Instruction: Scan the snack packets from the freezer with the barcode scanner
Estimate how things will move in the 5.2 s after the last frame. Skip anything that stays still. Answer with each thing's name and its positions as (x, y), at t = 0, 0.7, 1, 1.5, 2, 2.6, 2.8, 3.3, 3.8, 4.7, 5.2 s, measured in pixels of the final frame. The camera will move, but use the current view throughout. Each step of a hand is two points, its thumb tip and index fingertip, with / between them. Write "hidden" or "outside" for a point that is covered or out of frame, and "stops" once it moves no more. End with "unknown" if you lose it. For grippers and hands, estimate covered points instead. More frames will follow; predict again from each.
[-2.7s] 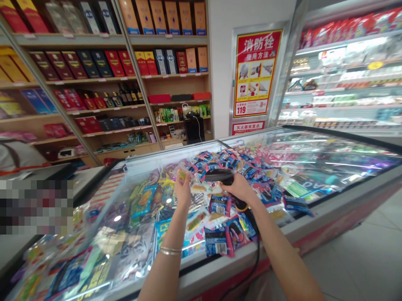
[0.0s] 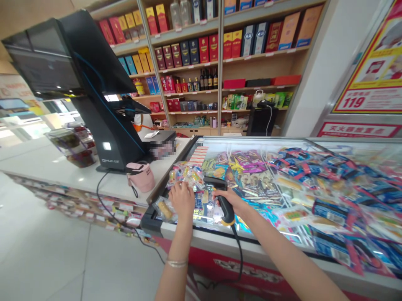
black and yellow barcode scanner: (222, 198) (224, 197) (238, 191) (321, 184) (330, 190) (330, 190) (331, 191) (331, 192) (337, 190) (331, 194) (331, 192)
clear packet with yellow snack: hidden hidden hidden hidden (299, 184) (299, 184) (299, 184) (299, 184) (298, 186) (275, 164) (285, 172)
left hand: (187, 187)/(187, 184) (186, 188)/(184, 183) (190, 179)/(189, 173) (254, 167)/(256, 160) (275, 180)/(280, 172) (280, 189)/(287, 180) (282, 190)/(287, 180) (286, 191)/(289, 181) (286, 191)/(286, 180) (272, 171)/(263, 159) (279, 178)/(276, 163)
right hand: (213, 193)/(215, 194) (215, 192)/(216, 194) (228, 182)/(229, 183) (306, 175)/(307, 177) (317, 180)/(318, 180) (317, 182)/(319, 183) (318, 182)/(321, 183) (317, 182)/(320, 183) (325, 181)/(328, 182) (318, 183)/(316, 181) (318, 182)/(316, 179)

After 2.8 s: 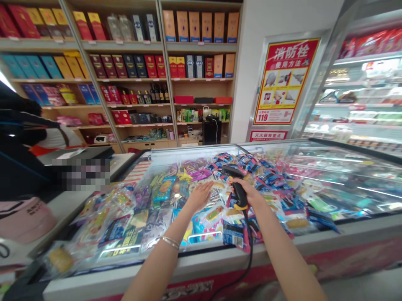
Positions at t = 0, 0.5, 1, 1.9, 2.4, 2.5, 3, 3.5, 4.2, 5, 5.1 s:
black and yellow barcode scanner: (237, 186) (237, 187) (240, 184) (235, 188) (236, 187) (236, 187) (236, 187) (236, 186) (238, 184) (167, 196) (160, 200)
clear packet with yellow snack: (218, 186) (218, 186) (217, 187) (203, 171) (209, 177) (209, 177) (210, 176) (209, 177) (208, 175) (115, 190) (104, 195)
left hand: (211, 193)/(215, 183) (213, 194)/(216, 183) (214, 193)/(214, 183) (205, 177)/(198, 168) (209, 183)/(207, 169) (209, 183)/(207, 169) (210, 183)/(210, 170) (209, 182)/(208, 170) (209, 179)/(208, 167) (124, 194)/(115, 182) (115, 195)/(106, 185)
right hand: (230, 180)/(232, 181) (229, 181)/(231, 181) (234, 179)/(236, 179) (226, 182)/(228, 180) (227, 181)/(228, 179) (227, 181)/(229, 178) (227, 181)/(230, 181) (227, 181)/(231, 180) (230, 178)/(232, 177) (158, 191)/(160, 191) (151, 197)/(153, 196)

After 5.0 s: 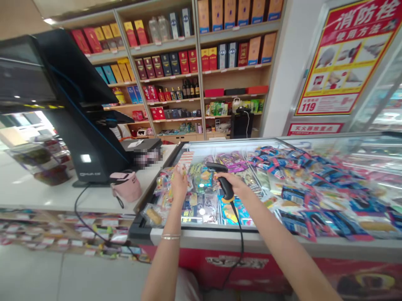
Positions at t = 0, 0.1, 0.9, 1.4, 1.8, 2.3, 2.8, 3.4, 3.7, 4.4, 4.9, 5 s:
black and yellow barcode scanner: (223, 181) (215, 184) (212, 191) (226, 186) (283, 172) (301, 166) (297, 170) (298, 169) (301, 166) (260, 182) stops
blue and pink snack packet: hidden hidden hidden hidden hidden (264, 161) (265, 159) (264, 159) (248, 156) (223, 163) stops
left hand: (185, 176)/(177, 166) (179, 176)/(171, 168) (180, 178)/(177, 174) (187, 171)/(182, 165) (234, 170)/(228, 164) (267, 175)/(265, 173) (273, 168)/(268, 163) (264, 165)/(262, 160) (246, 156)/(244, 154) (225, 161)/(220, 161) stops
right hand: (215, 176)/(217, 176) (208, 180)/(210, 180) (204, 187)/(205, 187) (217, 182)/(218, 181) (275, 164)/(275, 166) (294, 159)/(289, 162) (290, 162)/(289, 164) (292, 161)/(292, 163) (294, 158)/(294, 162) (251, 174)/(252, 178) stops

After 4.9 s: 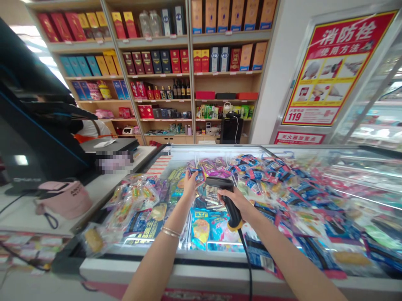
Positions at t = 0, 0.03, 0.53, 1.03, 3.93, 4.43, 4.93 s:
black and yellow barcode scanner: (227, 199) (227, 199) (231, 192) (170, 205) (169, 209) (170, 207) (188, 192)
blue and pink snack packet: (195, 174) (196, 174) (170, 167) (136, 185) (126, 198) stops
left hand: (198, 172)/(195, 171) (198, 172)/(195, 171) (175, 170)/(172, 164) (143, 186)/(140, 177) unknown
right hand: (218, 191)/(220, 197) (218, 191)/(220, 197) (221, 183)/(223, 186) (165, 195)/(163, 197) (165, 199)/(161, 201) (165, 199)/(162, 201) (186, 184)/(180, 183)

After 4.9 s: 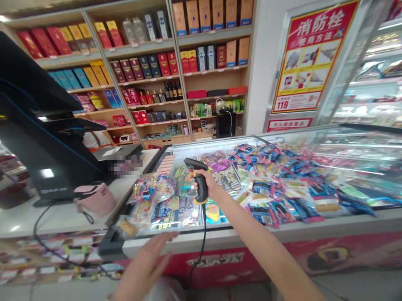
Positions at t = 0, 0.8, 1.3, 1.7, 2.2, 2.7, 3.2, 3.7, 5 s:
black and yellow barcode scanner: (199, 178) (280, 166) (278, 165) (255, 161) (241, 174) (242, 171) (206, 181) (191, 192) (242, 173)
blue and pink snack packet: hidden (255, 158) (249, 158) (208, 164) (211, 165) (210, 163) (167, 171) (147, 183) (150, 184)
left hand: (176, 240)/(182, 225) (255, 162)/(254, 152) (249, 162)/(247, 154) (211, 168)/(209, 159) (211, 170)/(211, 161) (209, 167)/(208, 158) (170, 174)/(166, 166) (158, 186)/(153, 179) (188, 170)/(180, 164)
right hand: (197, 172)/(192, 172) (274, 158)/(274, 160) (273, 159)/(274, 161) (248, 156)/(247, 159) (234, 172)/(235, 175) (234, 168)/(235, 171) (199, 176)/(199, 179) (184, 186)/(184, 191) (237, 166)/(236, 168)

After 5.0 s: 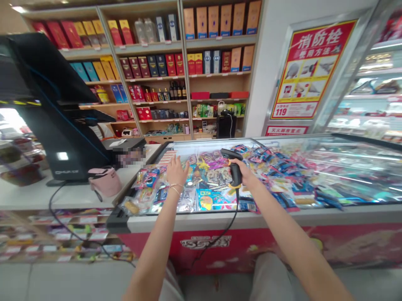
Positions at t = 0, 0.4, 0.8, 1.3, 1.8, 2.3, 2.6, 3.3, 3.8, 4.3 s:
black and yellow barcode scanner: (234, 167) (267, 166) (269, 168) (267, 170) (269, 169) (241, 163) (227, 171) (227, 173) (226, 172) (202, 176)
blue and pink snack packet: hidden hidden (242, 163) (243, 166) (240, 166) (202, 161) (199, 161) (198, 165) (200, 165) (157, 165)
left hand: (188, 162)/(181, 156) (229, 162)/(226, 156) (241, 167)/(242, 159) (243, 173)/(243, 165) (241, 171)/(239, 162) (204, 165)/(202, 158) (198, 165)/(197, 158) (197, 168)/(196, 161) (200, 169)/(197, 162) (163, 166)/(156, 162)
right hand: (230, 161)/(230, 162) (263, 158)/(261, 159) (265, 162)/(263, 163) (263, 163)/(262, 164) (264, 163)/(263, 163) (236, 158)/(235, 160) (221, 167)/(221, 169) (222, 169)/(222, 172) (220, 168)/(220, 170) (197, 171)/(196, 172)

